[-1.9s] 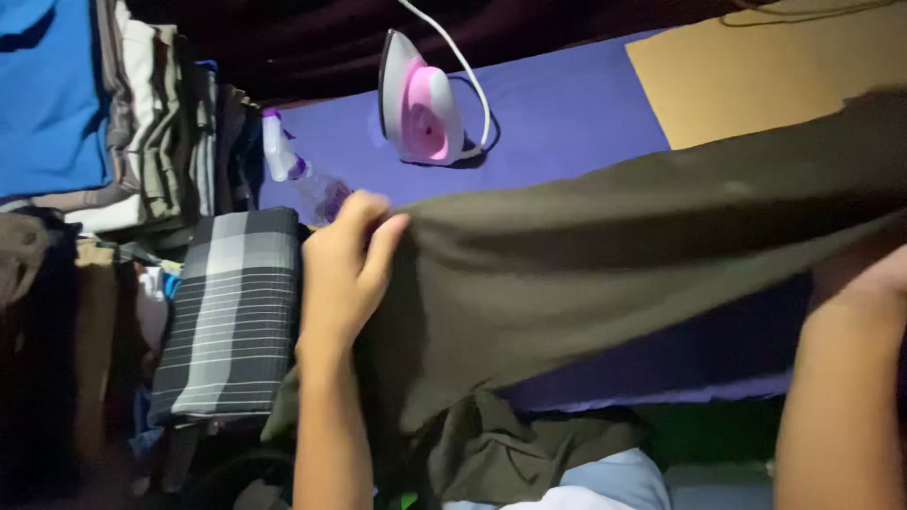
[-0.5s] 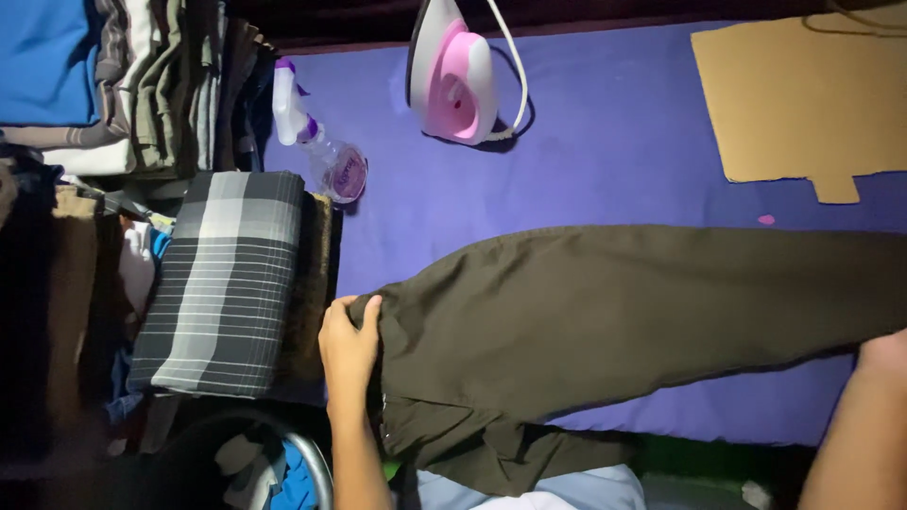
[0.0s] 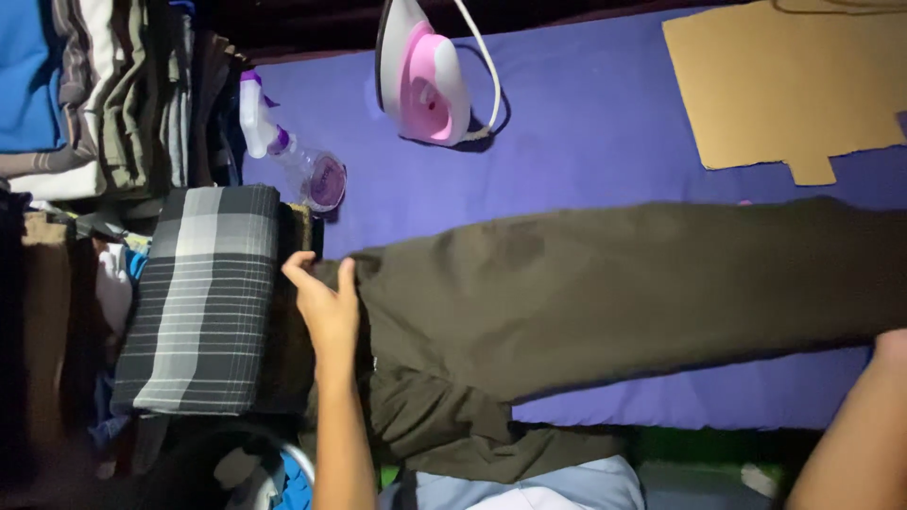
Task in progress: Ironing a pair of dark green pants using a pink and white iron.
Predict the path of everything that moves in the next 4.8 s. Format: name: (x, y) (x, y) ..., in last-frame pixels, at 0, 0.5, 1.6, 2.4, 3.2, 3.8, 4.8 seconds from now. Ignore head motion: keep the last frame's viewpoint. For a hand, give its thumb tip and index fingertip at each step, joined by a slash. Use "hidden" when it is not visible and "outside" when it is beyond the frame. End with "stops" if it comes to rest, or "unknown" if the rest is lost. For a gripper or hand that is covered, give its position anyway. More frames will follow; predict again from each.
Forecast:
dark green pants: (574, 312) (575, 320) (589, 334) (581, 313) stops
left hand: (342, 261)/(306, 256) (370, 275)/(358, 240) (404, 249)/(394, 254) (401, 237)/(395, 235) (499, 264)/(479, 223) (547, 277)/(527, 233) (478, 271)/(458, 232)

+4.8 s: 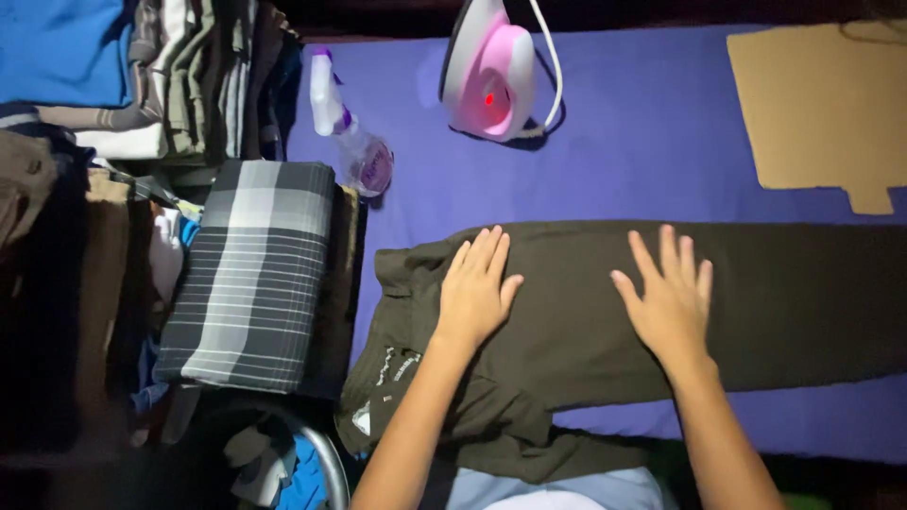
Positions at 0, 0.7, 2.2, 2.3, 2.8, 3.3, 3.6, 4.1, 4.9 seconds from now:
dark green pants: (595, 319) (595, 319) (628, 335) (628, 338) (633, 325) (635, 333) (589, 312) (620, 327) (605, 342)
pink and white iron: (489, 74) (497, 71) (541, 291) (545, 275) (510, 297) (528, 312) (616, 326) (554, 316) (600, 290)
left hand: (518, 275)/(502, 234) (507, 261)/(496, 229) (466, 220)/(453, 230) (466, 221)/(453, 230) (442, 209)/(441, 218) (429, 206)/(431, 220) stops
right hand: (603, 281)/(620, 238) (518, 94)/(538, 68) (542, 313)/(507, 289) (535, 290)/(509, 261) (493, 302)/(466, 274) (508, 340)/(482, 306) (619, 371)/(576, 331) (537, 332)/(509, 302) (594, 318)/(567, 282)

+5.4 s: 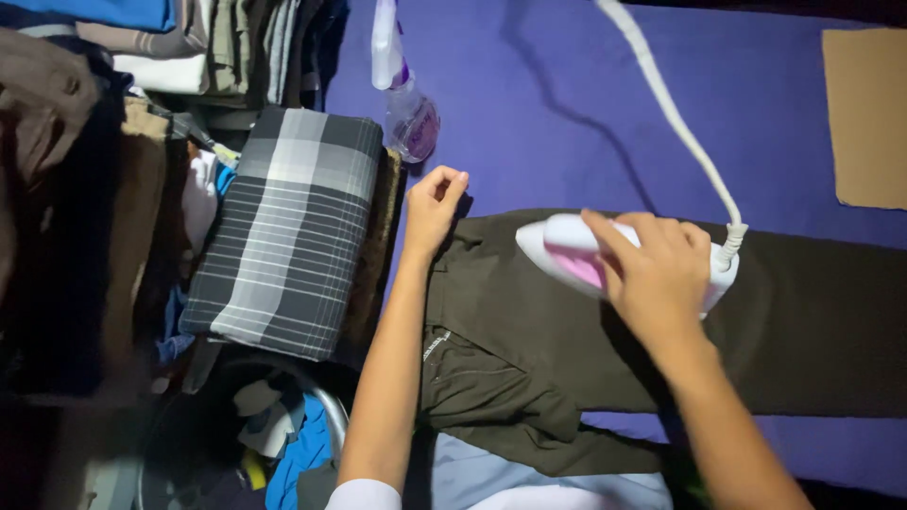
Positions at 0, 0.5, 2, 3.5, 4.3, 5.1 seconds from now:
dark green pants: (609, 333) (606, 333) (607, 339) (622, 315) (609, 326) (596, 314)
pink and white iron: (624, 259) (600, 245) (584, 254) (617, 323) (605, 253) (635, 321)
left hand: (464, 175)/(463, 187) (454, 167)/(459, 189) (453, 166)/(458, 197) (442, 161)/(455, 187) (412, 156)/(436, 176) (438, 165)/(453, 187)
right hand: (594, 266)/(579, 229) (576, 233)/(563, 198) (539, 246)/(552, 213) (580, 344)/(575, 303) (553, 264)/(553, 225) (599, 357)/(590, 312)

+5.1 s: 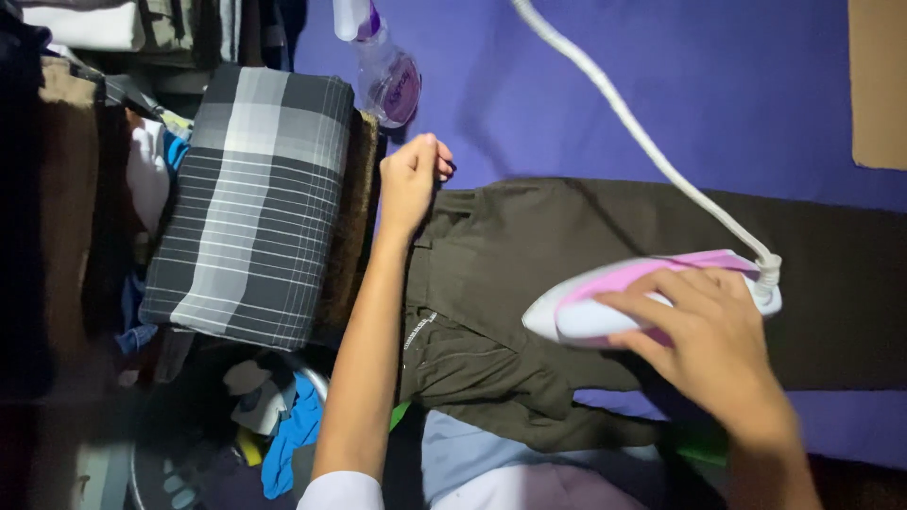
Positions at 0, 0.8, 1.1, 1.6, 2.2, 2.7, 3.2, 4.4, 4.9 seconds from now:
dark green pants: (602, 290) (612, 305) (614, 295) (620, 301) (606, 307) (609, 306) (613, 291) (600, 301) (636, 399)
pink and white iron: (649, 300) (625, 234) (760, 258) (707, 245) (609, 233) (604, 236) (708, 88) outside outside
left hand: (431, 133)/(448, 157) (464, 166)/(456, 174) (485, 191)/(468, 195) (480, 182)/(468, 188) (475, 178)/(466, 185) (477, 177)/(467, 184) (472, 175)/(463, 181) (429, 414)/(411, 399) (429, 359)/(419, 326)
right hand: (610, 339)/(601, 292) (570, 234)/(577, 194) (714, 227)/(743, 202) (659, 232)/(685, 201) (552, 239)/(566, 203) (552, 234)/(564, 194) (726, 64)/(764, 39) (696, 217)/(715, 197) unknown

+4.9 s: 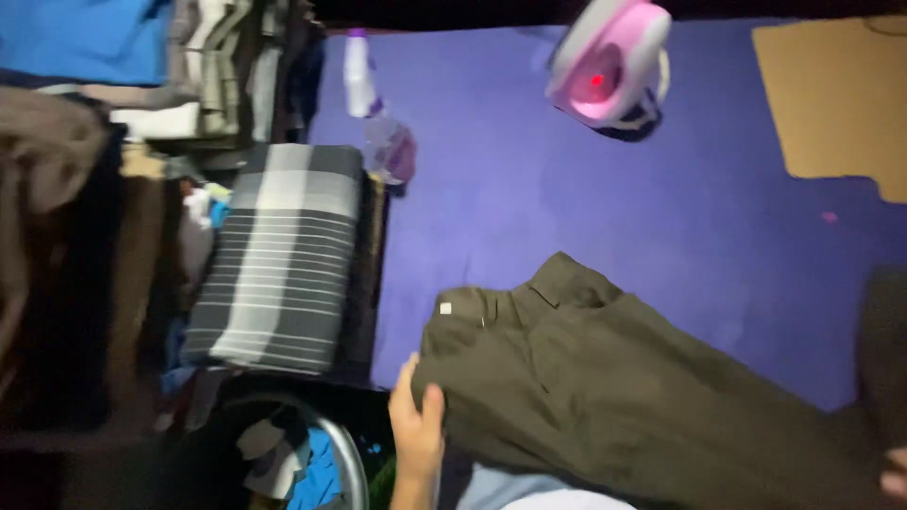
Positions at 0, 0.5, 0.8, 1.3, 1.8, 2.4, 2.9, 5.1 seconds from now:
dark green pants: (624, 404) (592, 339) (570, 328) (717, 370) (643, 381) (721, 338) (732, 297) (720, 318)
left hand: (432, 382)/(422, 355) (453, 238)/(422, 215) (468, 359)/(443, 345) (521, 313)/(519, 317) (554, 307)/(529, 288) (479, 493)/(479, 487) (448, 327)/(453, 307) (419, 259)/(396, 228)

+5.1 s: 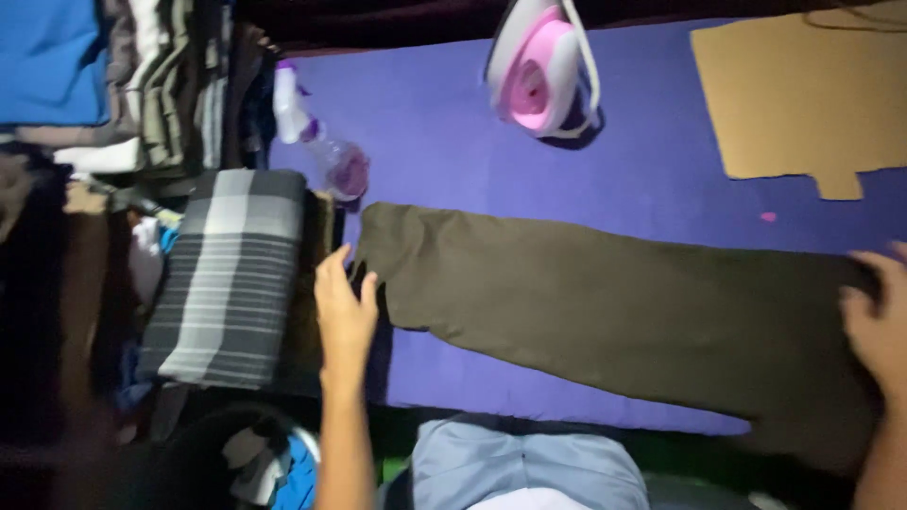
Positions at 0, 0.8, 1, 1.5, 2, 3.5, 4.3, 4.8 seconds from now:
dark green pants: (666, 319) (654, 313) (685, 317) (692, 327) (666, 337) (668, 320) stops
left hand: (375, 272)/(349, 243) (363, 296)/(351, 268) (387, 234)/(384, 206) (387, 216)/(387, 205) (402, 245)/(388, 227) (427, 281)/(397, 255) (454, 237)/(429, 204) (450, 235)/(427, 203)
right hand: (825, 299)/(845, 266) (778, 245)/(793, 241) unknown

